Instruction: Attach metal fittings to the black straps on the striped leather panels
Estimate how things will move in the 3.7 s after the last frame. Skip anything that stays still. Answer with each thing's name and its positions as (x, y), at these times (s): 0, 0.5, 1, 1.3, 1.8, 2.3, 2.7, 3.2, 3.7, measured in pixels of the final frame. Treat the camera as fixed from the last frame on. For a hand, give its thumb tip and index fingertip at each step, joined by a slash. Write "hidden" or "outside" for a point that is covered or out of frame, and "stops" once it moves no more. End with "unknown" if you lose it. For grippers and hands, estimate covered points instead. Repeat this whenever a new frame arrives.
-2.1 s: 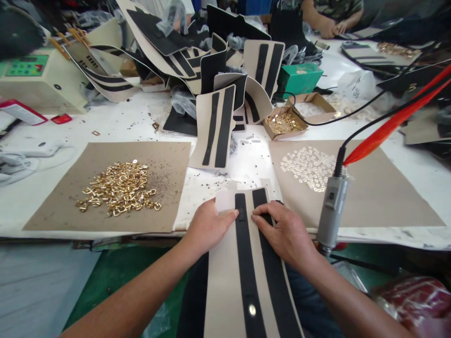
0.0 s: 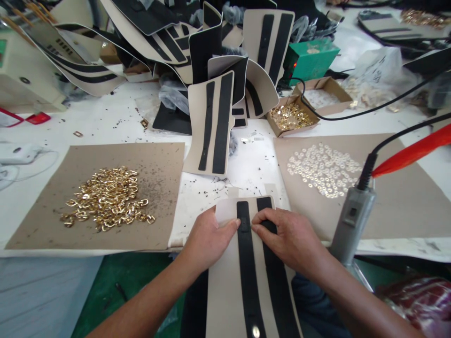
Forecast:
beige leather panel with black stripes: (250, 284) (251, 286) (252, 289) (252, 297) (252, 299) (253, 294) (252, 296) (252, 298) (250, 302)
gray electric screwdriver: (352, 225) (352, 225) (352, 225) (352, 225) (352, 225) (352, 225) (352, 225) (372, 233) (302, 218)
small metal backing plate: hidden hidden hidden hidden hidden (238, 226) (235, 253) (235, 253) hidden
left hand: (239, 220)/(241, 210) (239, 219)/(240, 209) (247, 237)/(249, 216) (246, 235)/(246, 221) (248, 238)/(244, 225) (248, 240)/(244, 225) (247, 239)/(246, 228) stops
right hand: (257, 225)/(255, 227) (257, 225)/(256, 227) (257, 227)/(254, 228) (262, 225)/(261, 228) (244, 228)/(246, 234) (245, 225)/(247, 226) (345, 273)/(364, 242) (335, 251)/(327, 220) (236, 231)/(253, 236)

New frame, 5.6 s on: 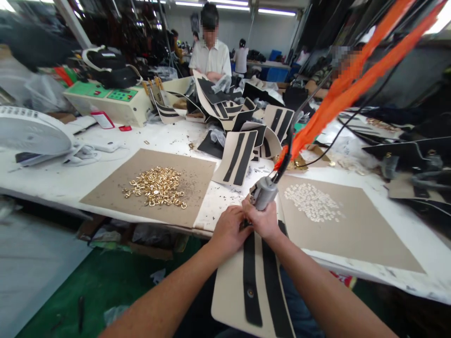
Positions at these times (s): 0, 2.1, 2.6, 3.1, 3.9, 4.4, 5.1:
beige leather panel with black stripes: (250, 270) hidden (389, 177) stops
beige leather panel with black stripes: (236, 159) (236, 159) (231, 157) (202, 253) (219, 293) (216, 301) (255, 323)
gray electric screwdriver: (263, 194) (316, 226) stops
small gold metal fitting: hidden hidden hidden hidden (180, 206) (207, 213) (249, 224)
right hand: (244, 203)/(249, 210) (325, 222)/(313, 218) (237, 156)/(241, 160) (235, 256)/(226, 236) (179, 211)/(183, 209) (239, 209)/(240, 209) (251, 227)/(249, 225)

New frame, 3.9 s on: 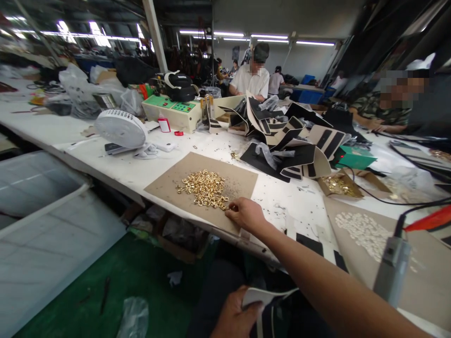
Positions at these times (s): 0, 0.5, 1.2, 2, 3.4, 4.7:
beige leather panel with black stripes: (271, 312) (271, 320) outside outside (344, 335) (325, 296)
small gold metal fitting: (228, 207) (255, 220) (302, 242) (303, 241) (322, 245) hidden
left hand: (265, 304)/(267, 308) (275, 315)/(280, 314) outside outside (323, 284)/(313, 278) (302, 238)/(301, 234)
right hand: (228, 212)/(230, 211) (294, 223)/(293, 223) (304, 246)/(301, 243) (309, 246)/(302, 240) (346, 295)/(326, 284) (313, 238)/(313, 243)

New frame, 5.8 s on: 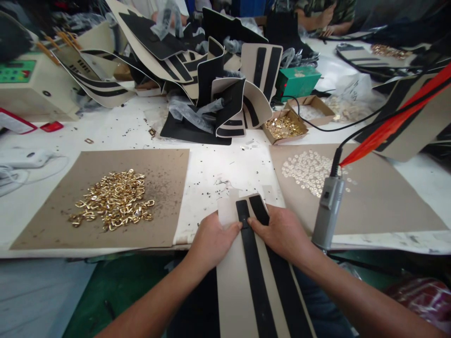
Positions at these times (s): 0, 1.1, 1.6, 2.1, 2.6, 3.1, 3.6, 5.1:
beige leather panel with black stripes: (259, 280) (257, 274) (254, 278) (257, 288) (258, 293) (258, 285) (257, 289) (254, 302)
gray electric screwdriver: (328, 213) (328, 213) (328, 213) (328, 213) (328, 213) (328, 213) (322, 222) (262, 196)
small metal backing plate: hidden hidden hidden (327, 220) (241, 226) (244, 228) (244, 228) hidden
left hand: (239, 223)/(241, 217) (246, 228)/(244, 218) (244, 230)/(244, 219) (246, 236)/(245, 226) (248, 237)/(245, 223) (251, 236)/(247, 222) (249, 238)/(249, 226) (248, 234)/(247, 219)
right hand: (251, 219)/(254, 217) (366, 206)/(352, 198) (335, 197)/(329, 197) (334, 226)/(322, 223) (245, 225)/(246, 226) (298, 234)/(293, 215) (328, 233)/(314, 227) (222, 227)/(236, 221)

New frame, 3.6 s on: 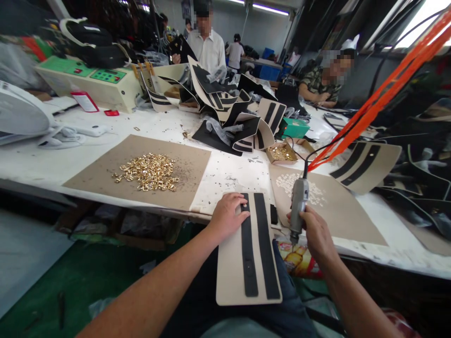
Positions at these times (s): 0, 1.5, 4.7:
beige leather panel with black stripes: (247, 249) (245, 250) (221, 265)
gray electric screwdriver: (298, 207) (264, 174) hidden
left hand: (247, 213)/(249, 204) (247, 209)/(248, 199) (208, 273)/(212, 262)
right hand: (300, 210)/(293, 211) (237, 188)/(245, 188) (205, 189)/(207, 191)

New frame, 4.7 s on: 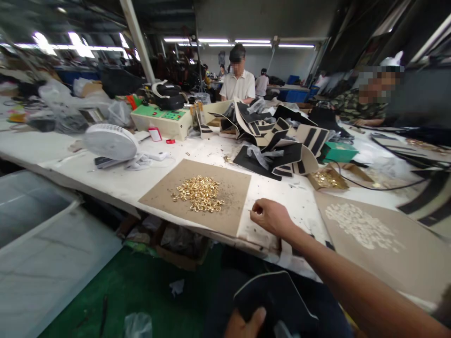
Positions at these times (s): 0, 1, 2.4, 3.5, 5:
beige leather panel with black stripes: (275, 305) (284, 304) (273, 291) outside (311, 283)
small gold metal fitting: (252, 213) (292, 234) (310, 241) hidden hidden
left hand: (262, 311)/(262, 298) (276, 314)/(273, 300) (280, 303)/(273, 294) (325, 275)/(310, 263) (294, 229)/(293, 231)
right hand: (255, 213)/(256, 215) (299, 239)/(295, 236) (336, 240)/(327, 232) (344, 264)/(323, 257) (302, 234)/(308, 240)

